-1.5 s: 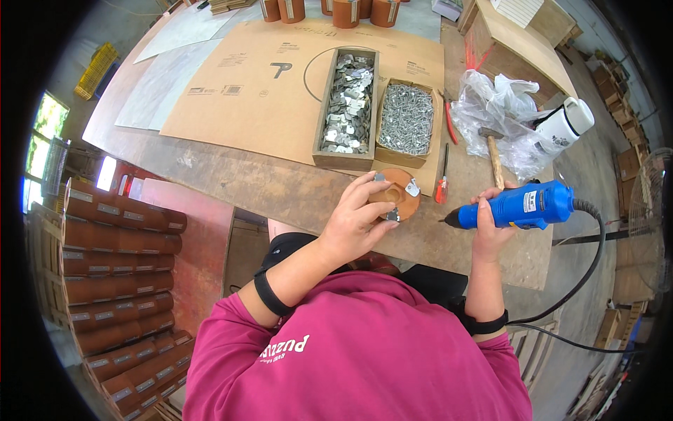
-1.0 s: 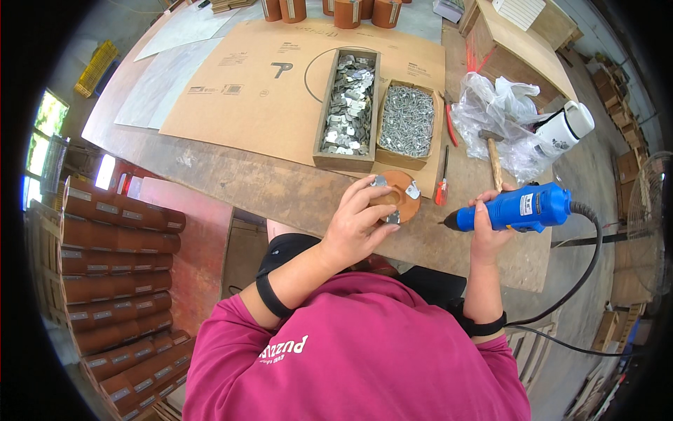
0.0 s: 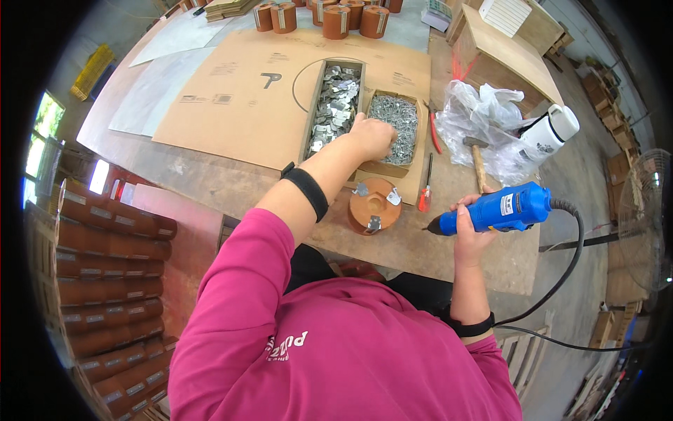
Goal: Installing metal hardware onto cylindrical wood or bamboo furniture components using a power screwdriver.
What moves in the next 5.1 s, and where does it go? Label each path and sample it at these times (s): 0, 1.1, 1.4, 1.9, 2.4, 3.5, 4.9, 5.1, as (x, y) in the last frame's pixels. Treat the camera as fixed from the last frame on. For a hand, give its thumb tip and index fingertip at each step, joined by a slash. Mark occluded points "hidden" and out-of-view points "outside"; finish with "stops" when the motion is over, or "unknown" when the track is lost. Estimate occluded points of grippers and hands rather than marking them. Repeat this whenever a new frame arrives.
blue electric screwdriver: (492, 210) (527, 264) (529, 266) (528, 288) (527, 256) (483, 158) (512, 181) (483, 179)
small silver screw: hidden (368, 256) (370, 255) (373, 263) (384, 244) hidden hidden hidden
left hand: (383, 153)/(384, 148) (364, 249)/(368, 257) (362, 250)/(367, 258) (369, 256)/(369, 266) (377, 251)/(383, 240) (382, 239)/(381, 201) (378, 237)/(380, 209) (377, 232)/(373, 185)
right hand: (457, 208)/(485, 189) (554, 291)/(571, 195) (553, 292)/(575, 196) (525, 329)/(586, 219) (521, 278)/(557, 172) (400, 180)/(429, 131) (491, 179)/(506, 152) (470, 174)/(481, 168)

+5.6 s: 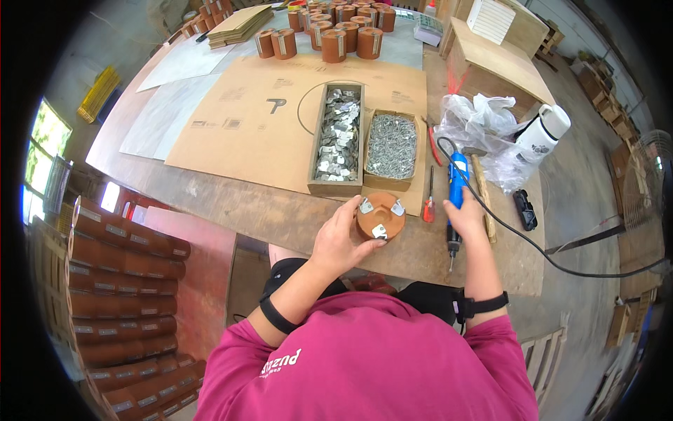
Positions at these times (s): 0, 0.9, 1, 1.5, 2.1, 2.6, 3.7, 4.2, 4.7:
brown wooden cylinder: (380, 217) (334, 158) (293, 94) (300, 67) (304, 45) stops
brown wooden cylinder: hidden hidden hidden hidden hidden (111, 404) (117, 408) (208, 269) (369, 215)
small metal bracket: (380, 232) (334, 178) (297, 102) hidden hidden hidden hidden hidden hidden
left hand: (381, 245)/(360, 200) (348, 201)/(324, 159) (308, 122)/(283, 98) (308, 73)/(286, 67) (308, 54)/(288, 48) (176, 209)/(157, 200) (123, 399)/(113, 406) (242, 294)/(217, 272) (379, 242)/(361, 202)
right hand: (444, 201)/(463, 188) (405, 226)/(408, 231) (393, 232)/(400, 239) (392, 244)/(401, 251) (389, 244)/(397, 253) (391, 228)/(401, 234) (394, 224)/(406, 222) (397, 230)/(404, 237) (421, 223)/(428, 229)

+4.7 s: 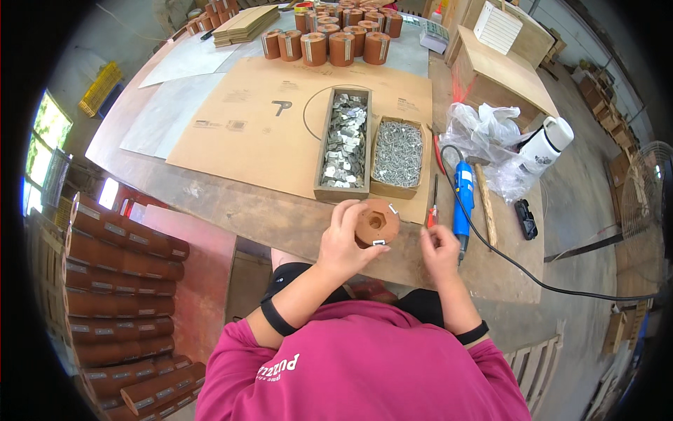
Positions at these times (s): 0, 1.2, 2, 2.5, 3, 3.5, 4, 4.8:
brown wooden cylinder: (375, 223) (386, 234) stops
small metal bracket: hidden hidden hidden (364, 190) (376, 222) (387, 252) stops
left hand: (383, 249)/(368, 209) (343, 164)/(342, 152) (345, 172)/(342, 160) (366, 196)/(364, 187) (392, 265)/(392, 245) (383, 262)/(388, 242) (385, 247)/(388, 217) (396, 176)/(391, 168)
right hand: (425, 231)/(431, 238) (456, 204)/(477, 200) stops

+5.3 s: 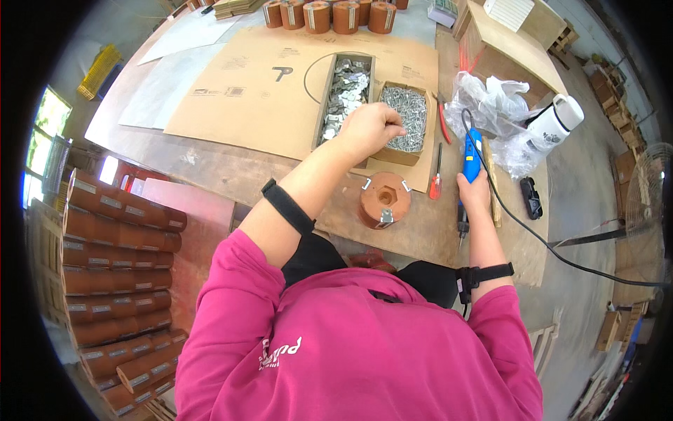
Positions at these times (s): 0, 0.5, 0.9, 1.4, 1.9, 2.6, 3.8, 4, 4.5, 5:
blue electric screwdriver: (470, 168) (545, 200) (535, 224) (536, 226) (515, 185) (498, 157) (490, 140) (526, 163) (498, 194) (496, 201)
small metal bracket: (386, 217) (386, 217) (386, 217) (387, 217) (389, 218) (389, 218) (391, 218) (390, 217) (391, 219) (364, 186)
left hand: (403, 133)/(397, 126) (396, 228)/(387, 217) (393, 246)/(385, 232) (394, 240)/(387, 226) (375, 224)/(393, 209) (390, 231)/(390, 194) (392, 228)/(386, 207) (388, 228)/(387, 205) (391, 224)/(391, 200) (390, 224)/(378, 197)
right hand: (460, 175)/(481, 171) (564, 185)/(556, 143) (555, 228)/(560, 161) (514, 229)/(550, 157) (464, 183)/(501, 130) (415, 172)/(452, 125) (418, 166)/(445, 116) (481, 164)/(504, 121) (466, 196)/(488, 177) (467, 201)/(492, 182)

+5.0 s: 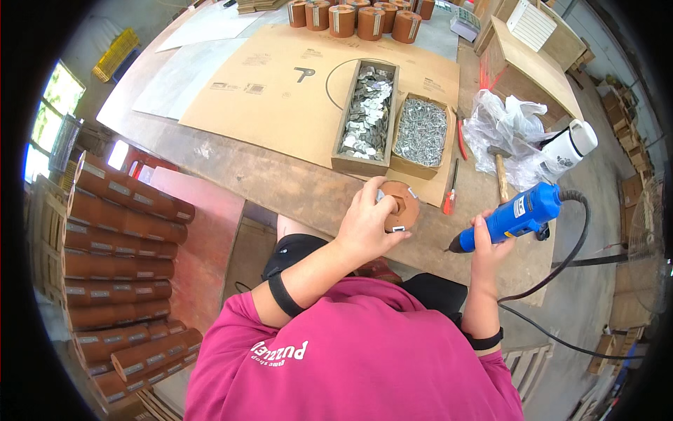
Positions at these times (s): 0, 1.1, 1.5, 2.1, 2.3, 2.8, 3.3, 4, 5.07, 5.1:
blue electric screwdriver: (507, 221) (509, 232) (510, 229) (510, 227) (510, 224) (506, 223) (512, 225) (518, 221) (553, 252) (553, 251)
small metal bracket: (380, 196) (391, 184) (391, 184) (390, 188) (390, 189) stops
left hand: (403, 236)/(394, 209) (355, 135)/(358, 129) (393, 165)/(393, 161) (400, 231)/(409, 208) (402, 234)/(407, 213) (399, 234)/(403, 215) (421, 159)/(421, 134) (423, 139)/(423, 137) (410, 248)/(411, 240) (409, 248)/(411, 240)
right hand: (479, 219)/(504, 201) (472, 229)/(502, 211) (476, 227)/(503, 210) (474, 224)/(502, 207) (472, 224)/(500, 205) (467, 224)/(497, 204) (476, 224)/(503, 206) (490, 218)/(514, 203) (564, 264)/(579, 186) (560, 266)/(577, 185)

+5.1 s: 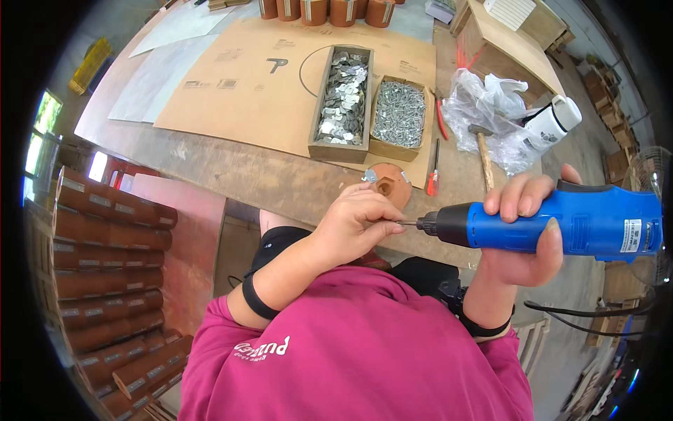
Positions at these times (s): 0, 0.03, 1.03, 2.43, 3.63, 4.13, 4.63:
blue electric screwdriver: (547, 223) (546, 223) (509, 160) (496, 142) (501, 195) (502, 191) (500, 189)
brown wooden cylinder: (386, 187) (386, 187) (384, 186) (386, 190) (371, 184) (386, 185) (383, 187)
small metal bracket: (370, 176) (370, 176) hidden (374, 178) (382, 166) (404, 176) (403, 176)
small metal bracket: hidden hidden (389, 208) (390, 210) (354, 177) (372, 167) (370, 173)
left hand: (396, 229)/(396, 221) (395, 229)/(396, 221) (384, 227)/(393, 196) (392, 218)/(385, 197) (372, 214)/(374, 183) (386, 207)/(384, 180) (342, 135)/(342, 130)
right hand: (559, 236)/(569, 155) (555, 237)/(566, 154) (428, 163)/(464, 112) (411, 167)/(442, 113) (478, 190)/(499, 176) (478, 187)/(495, 175) (471, 187)/(486, 176)

